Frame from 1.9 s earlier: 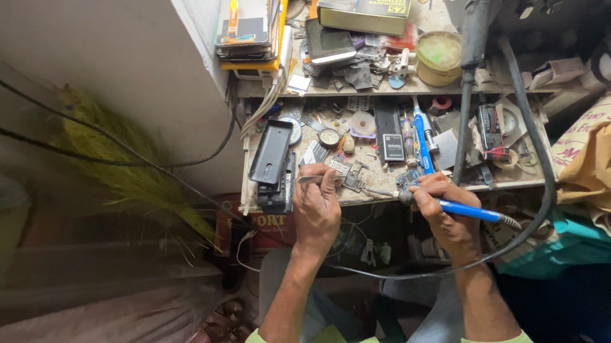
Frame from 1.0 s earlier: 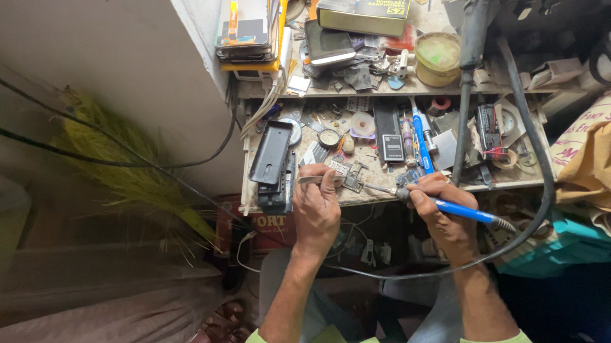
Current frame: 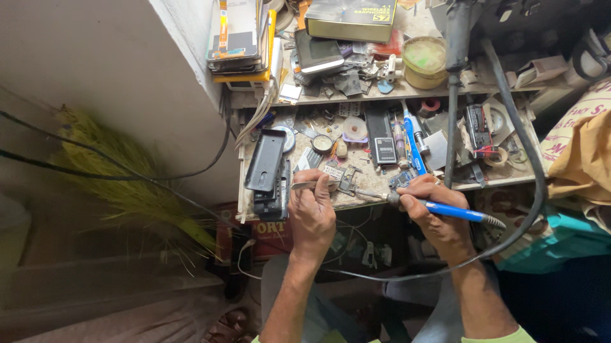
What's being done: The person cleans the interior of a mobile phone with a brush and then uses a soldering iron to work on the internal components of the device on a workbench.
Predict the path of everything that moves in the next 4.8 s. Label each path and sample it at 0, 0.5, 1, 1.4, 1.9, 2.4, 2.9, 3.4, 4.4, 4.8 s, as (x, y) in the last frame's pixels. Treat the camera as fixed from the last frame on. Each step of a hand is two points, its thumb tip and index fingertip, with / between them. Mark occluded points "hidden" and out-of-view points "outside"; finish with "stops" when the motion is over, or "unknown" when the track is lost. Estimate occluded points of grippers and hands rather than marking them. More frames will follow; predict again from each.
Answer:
blue soldering iron: (432, 207) (430, 207) (430, 206) (430, 205) (430, 204) (431, 204) (434, 205) (479, 204) (538, 264) (532, 261)
metal tweezers: (315, 184) (315, 184) (315, 184) (315, 184) (314, 184) (316, 184) (316, 183) (316, 181) (401, 149) (401, 149)
left hand: (326, 176)/(323, 178) (326, 177)/(323, 177) (326, 177)/(322, 177) (326, 176)/(322, 177) (326, 177)/(322, 178) (327, 177)/(323, 177) (326, 175)/(321, 176) (325, 175)/(326, 173) (331, 185)/(344, 167) (351, 189)/(345, 183)
right hand: (404, 198)/(402, 194) (402, 200)/(401, 195) (404, 199)/(402, 194) (404, 196)/(402, 191) (403, 196)/(402, 192) (405, 196)/(402, 194) (409, 196)/(406, 195) (457, 198)/(460, 186) (503, 244)/(517, 229) (504, 239)/(511, 232)

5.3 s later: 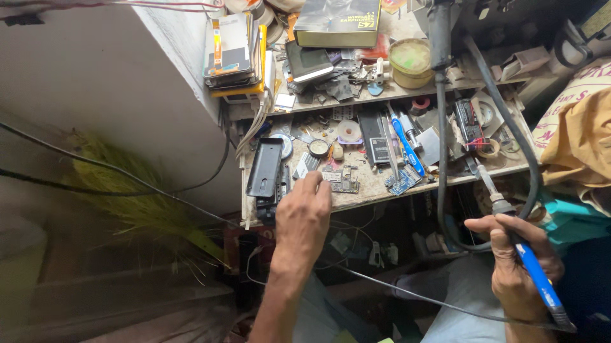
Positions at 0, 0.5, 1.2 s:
left hand: (320, 190)/(320, 188) (314, 203)/(319, 192) (322, 195)/(315, 195)

